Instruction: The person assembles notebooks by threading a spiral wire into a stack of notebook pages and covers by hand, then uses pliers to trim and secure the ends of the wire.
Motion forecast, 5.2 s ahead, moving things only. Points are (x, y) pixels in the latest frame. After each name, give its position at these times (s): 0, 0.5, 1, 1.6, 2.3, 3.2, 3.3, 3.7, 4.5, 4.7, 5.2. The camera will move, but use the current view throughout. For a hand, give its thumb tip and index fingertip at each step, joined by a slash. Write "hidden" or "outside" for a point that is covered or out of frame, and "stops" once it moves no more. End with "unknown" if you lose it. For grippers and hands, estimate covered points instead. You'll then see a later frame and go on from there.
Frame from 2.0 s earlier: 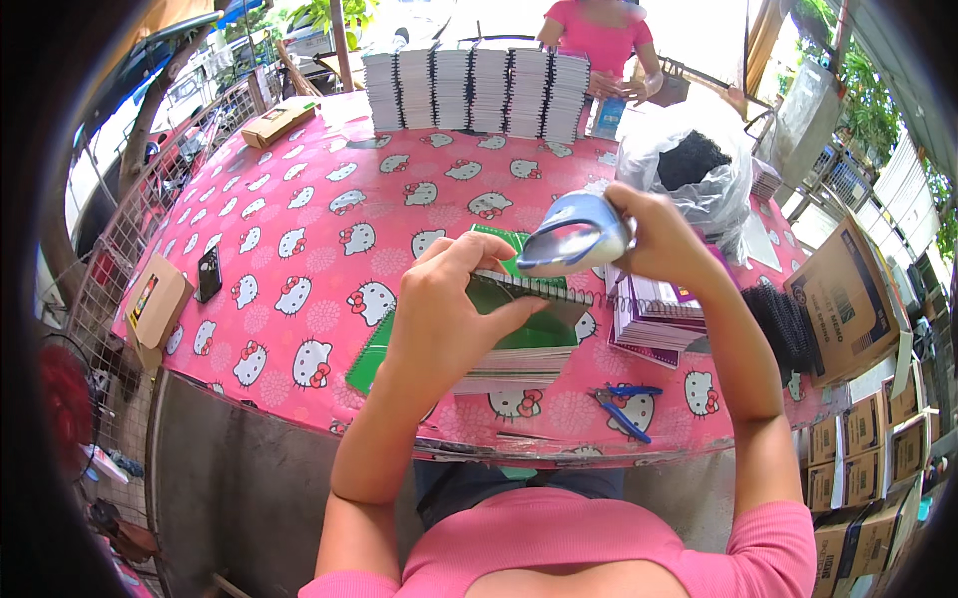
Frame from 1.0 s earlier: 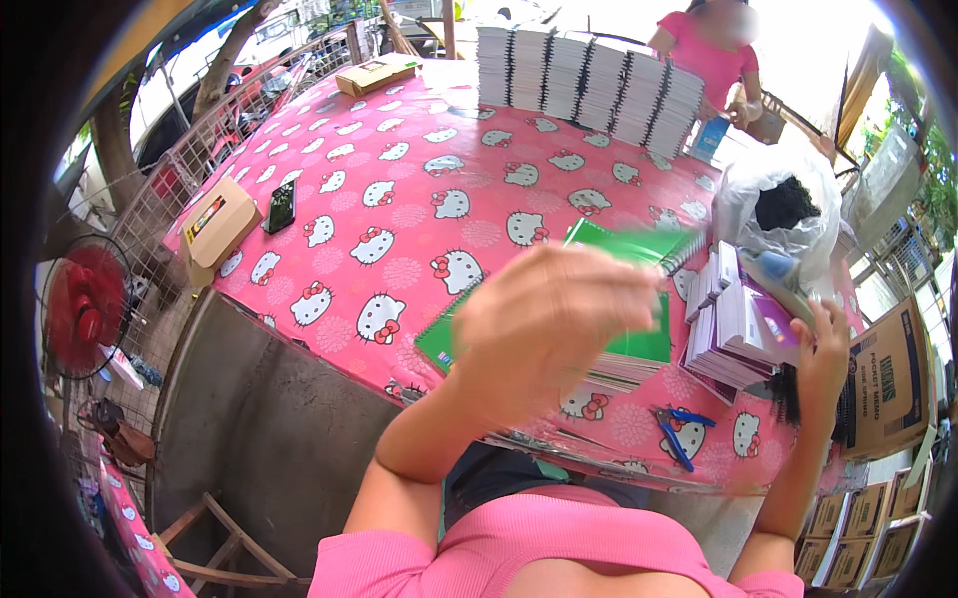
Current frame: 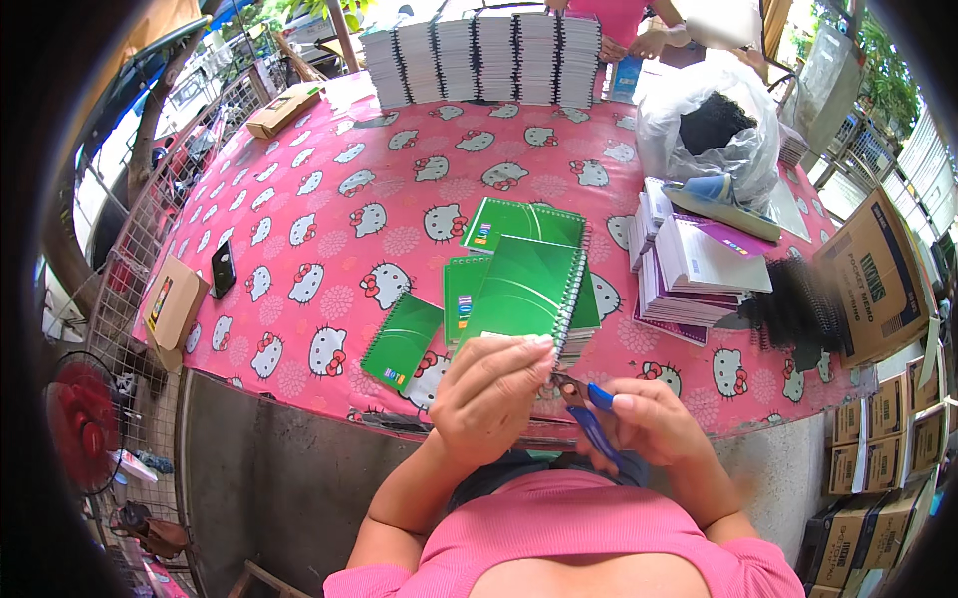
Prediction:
blue slide sandal: (718, 206) (718, 206) (718, 206) (718, 206) (718, 206) (718, 206) (718, 206) (714, 196) (643, 213) (685, 219) (602, 185)
blue-handled pliers: (591, 414) (624, 391) stops
green notebook: (524, 295) (332, 319) (399, 340) stops
green notebook: (460, 293) (460, 293) (460, 293) (552, 287) (535, 298) (529, 304) (531, 305) (531, 299) (535, 284) stops
black spiral wire: (569, 299) (341, 310) hidden hidden hidden hidden hidden hidden hidden hidden hidden
black spiral wire: hidden hidden hidden (712, 313) (679, 297) (671, 301) (678, 303) (662, 313) (656, 284) (641, 278) (562, 254)
left hand: (540, 362)/(546, 353) (296, 279)/(299, 253) (440, 255)/(439, 215) (557, 278)/(557, 254) (559, 296)/(551, 268) (562, 303)/(554, 276) (562, 306)/(554, 278) (556, 293)/(553, 270) (558, 280)/(540, 244) (563, 274)/(537, 239) (517, 258)/(493, 222)
right hand: (610, 409)/(584, 394) (704, 353)/(716, 348) (774, 287)/(777, 285) (671, 307)/(671, 273) (633, 304)/(626, 272) (601, 295)/(617, 274) (598, 302)/(608, 282) (730, 209)/(749, 196) (679, 232)/(674, 188) (659, 233)/(641, 195) (646, 223)/(619, 179)

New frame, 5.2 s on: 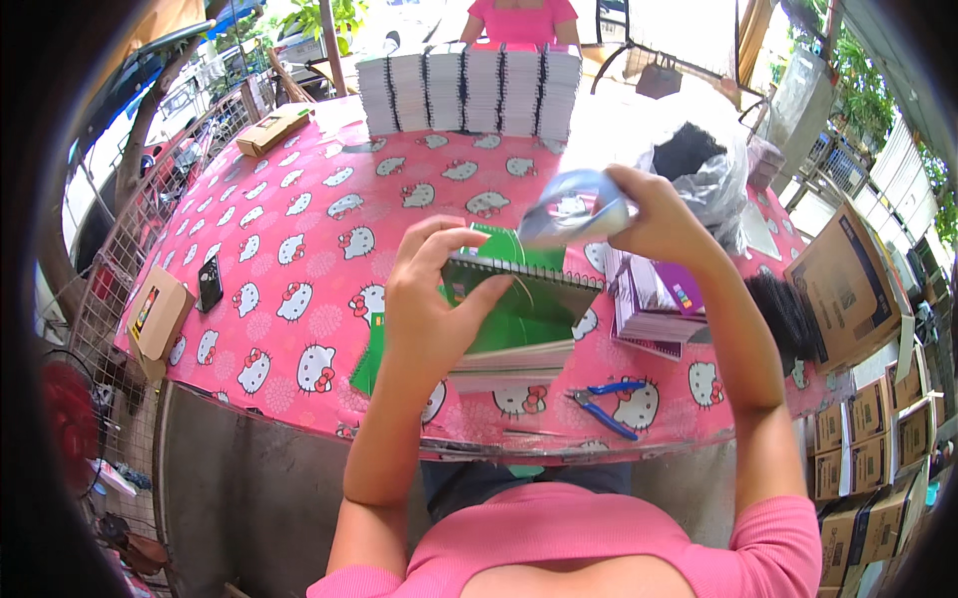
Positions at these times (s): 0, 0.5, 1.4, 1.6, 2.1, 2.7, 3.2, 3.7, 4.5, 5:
blue slide sandal: (576, 211) (619, 183) (683, 247) stops
green notebook: (519, 296) (520, 291) (530, 299) (539, 297) (516, 307) (522, 304) (398, 310) (377, 362) stops
green notebook: hidden hidden (493, 340) (493, 340) (493, 340) (493, 340) (493, 340) (493, 340) (531, 311) (523, 307)
black spiral wire: (542, 274) (541, 266) (537, 277) (550, 275) (553, 314) (566, 310) (369, 276) hidden hidden hidden
black spiral wire: hidden hidden hidden hidden hidden hidden hidden hidden (756, 316) (622, 343)
left hand: (501, 278)/(479, 244) (462, 287)/(454, 255) (469, 301)/(459, 275) (497, 289)/(484, 261) (551, 365)/(532, 354) (555, 364)/(553, 353) (332, 328)/(330, 346) (369, 312)/(354, 299) (517, 308)/(520, 279) (545, 299)/(527, 281)
right hand: (617, 244)/(592, 206) (655, 219)/(656, 181) (536, 329)/(557, 277) (603, 416)/(616, 372) (606, 423)/(613, 366) (599, 414)/(594, 373) (595, 423)/(606, 388) (737, 309)/(746, 305) (746, 295)/(748, 271) (593, 357)/(592, 282)

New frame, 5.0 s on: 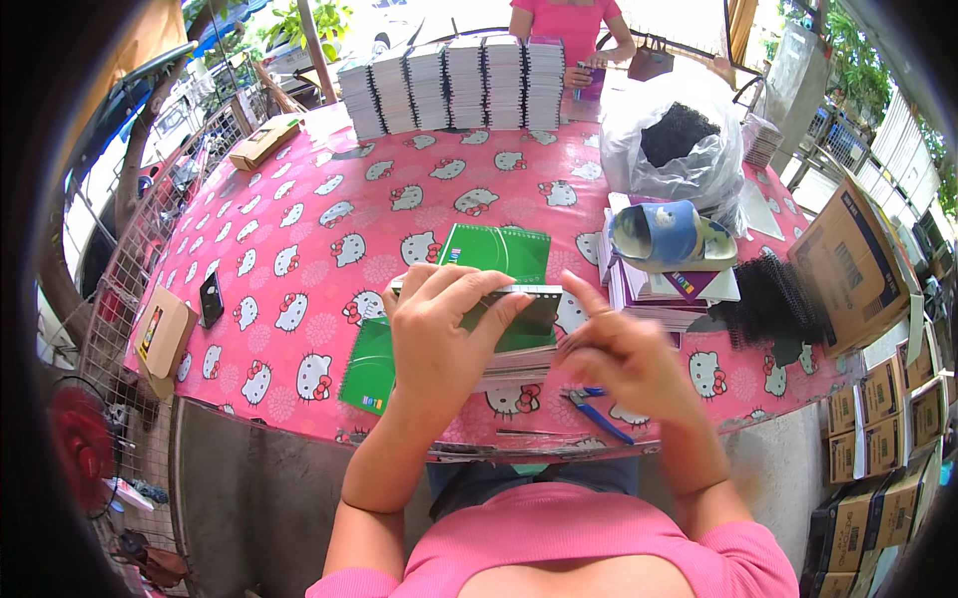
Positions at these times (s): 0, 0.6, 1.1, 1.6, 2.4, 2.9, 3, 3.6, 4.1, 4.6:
blue slide sandal: (672, 235) (672, 235) (672, 235) (673, 220) (578, 232) (542, 232) (523, 224) (631, 217) (564, 239) (564, 239)
blue-handled pliers: (596, 408) (596, 408) (596, 408) (596, 408) (596, 408) (596, 408) (596, 408) (596, 408) (594, 388) (558, 390)
black spiral wire: (606, 341) (618, 295) (595, 293) (621, 311) (560, 301) (500, 295) (498, 290) (512, 314) (516, 305) (521, 304)
left hand: (522, 300)/(502, 281) (520, 303)/(504, 286) (516, 310)/(503, 287) (510, 304)/(500, 272) (517, 313)/(493, 266) (441, 301)/(420, 261) (438, 303)/(418, 263) (490, 358)/(479, 349) (511, 361)/(495, 359) (513, 365)/(507, 357)
right hand: (576, 357)/(571, 279) (581, 305)/(572, 279) (551, 298)/(568, 285) (706, 256)/(711, 221) (601, 253)/(587, 215) (565, 243)/(540, 200) (572, 227)/(559, 186) (657, 264)/(687, 233) (591, 416)/(603, 362) (575, 408)/(564, 386)

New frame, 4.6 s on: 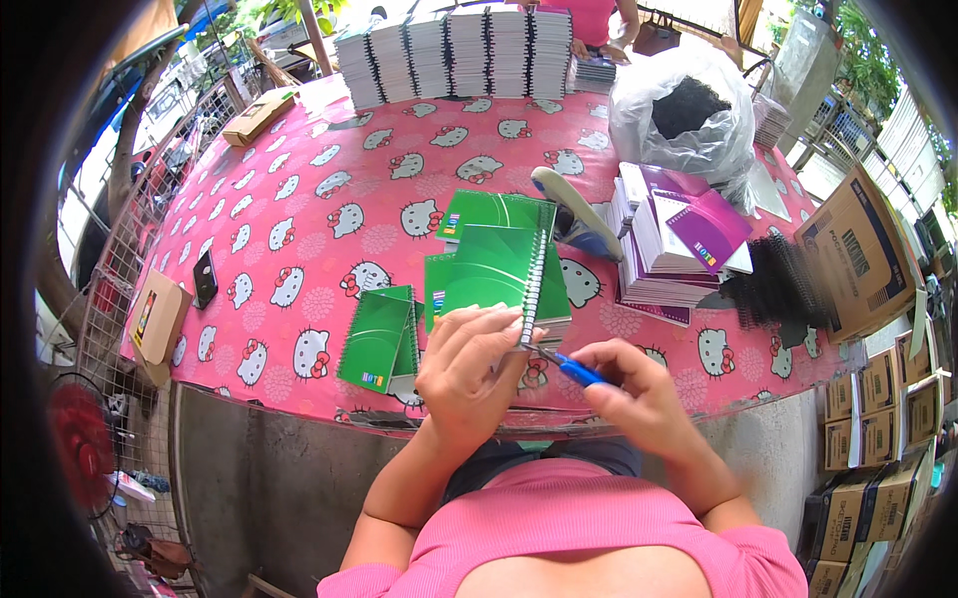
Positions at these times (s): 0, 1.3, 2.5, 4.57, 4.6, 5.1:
blue slide sandal: (576, 214) (576, 214) (576, 214) (587, 213) (593, 208) (705, 206)
blue-handled pliers: (572, 366) (602, 375) stops
green notebook: (494, 274) (364, 331) stops
green notebook: (552, 290) (503, 286) (532, 268) (514, 282) stops
black spiral wire: hidden hidden (769, 268) (640, 289) (642, 290) (633, 295)
left hand: (526, 339)/(521, 331) (441, 239)/(438, 205) (537, 267)/(523, 247) (555, 292)/(543, 267) stops
right hand: (591, 386)/(578, 362) (554, 256)/(578, 227) (759, 259)/(768, 256) (553, 174)/(572, 148) (559, 168)/(576, 145) (760, 202)/(768, 190)

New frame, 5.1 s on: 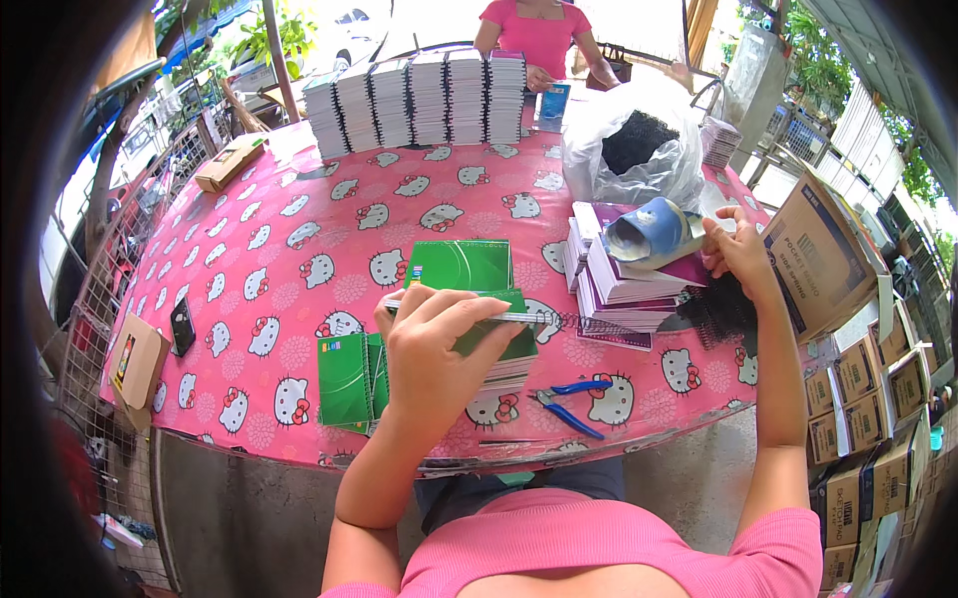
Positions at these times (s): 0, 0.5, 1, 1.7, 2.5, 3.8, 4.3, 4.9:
blue slide sandal: (654, 235) (704, 171) (610, 268) (526, 227) (652, 233) stops
green notebook: (479, 324) (474, 326) (467, 324) (476, 316) (476, 326) (476, 330) (465, 330) (455, 321)
black spiral wire: (587, 326) (592, 327) (577, 326) (541, 299) (498, 305) (483, 312) (456, 311) (438, 311)
left hand: (511, 330)/(498, 307) (511, 330)/(496, 306) (507, 333)/(481, 310) (473, 307)/(457, 278) (487, 324)/(462, 297) (489, 321)/(458, 299) (476, 326)/(440, 298) (435, 328)/(416, 296)
right hand: (708, 223)/(716, 211) (725, 205)/(717, 177) (571, 295)/(551, 253) (573, 251)/(568, 214) (518, 309)/(534, 285) (531, 359)/(517, 301) (494, 353)/(505, 307) (463, 370)/(462, 302)

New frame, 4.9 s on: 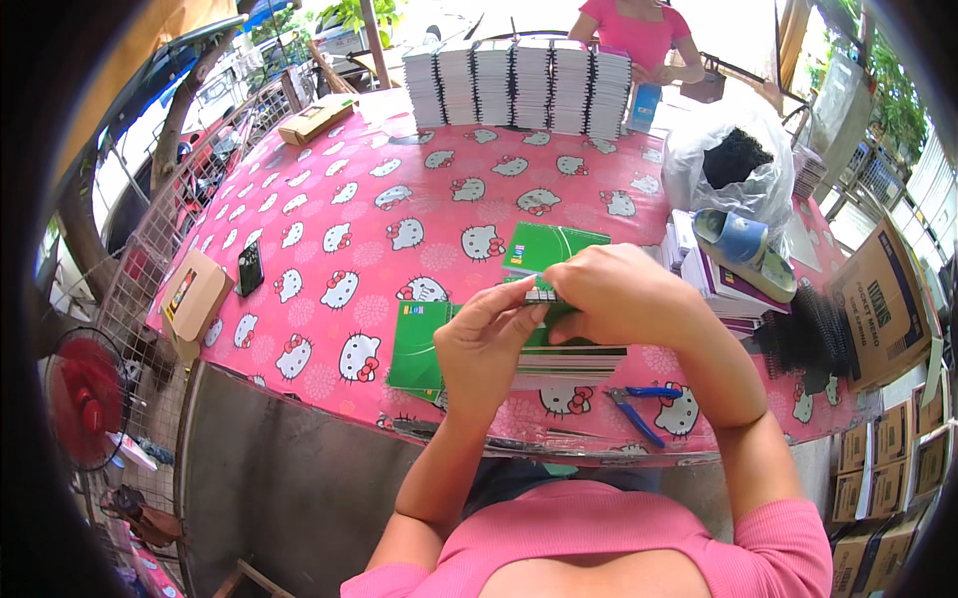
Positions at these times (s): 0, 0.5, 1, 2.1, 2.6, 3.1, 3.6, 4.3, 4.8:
green notebook: (551, 306) (583, 295) (560, 307) (423, 347) stops
green notebook: (576, 341) (576, 341) (576, 341) (590, 300) (599, 310) (598, 315) (588, 308) (584, 308) (577, 303)
black spiral wire: (540, 295) (603, 284) (601, 313) hidden hidden hidden hidden hidden hidden
black spiral wire: hidden hidden hidden hidden hidden (803, 328) (713, 317) (687, 312) (669, 310)
left hand: (533, 311)/(519, 276) (561, 315)/(546, 300) (585, 369)/(582, 357) (506, 304)/(454, 254) (614, 293)/(604, 289) (623, 315)/(614, 291) (628, 310)/(620, 288) (616, 318)/(608, 292) (615, 319)/(612, 297)
right hand: (556, 356)/(564, 289) (635, 417)/(648, 387) (622, 421)/(635, 372) (619, 310)/(642, 286) (761, 322)/(769, 322) (799, 324)/(804, 311) (679, 310)/(683, 292) (653, 310)/(657, 292) (632, 313)/(649, 299)

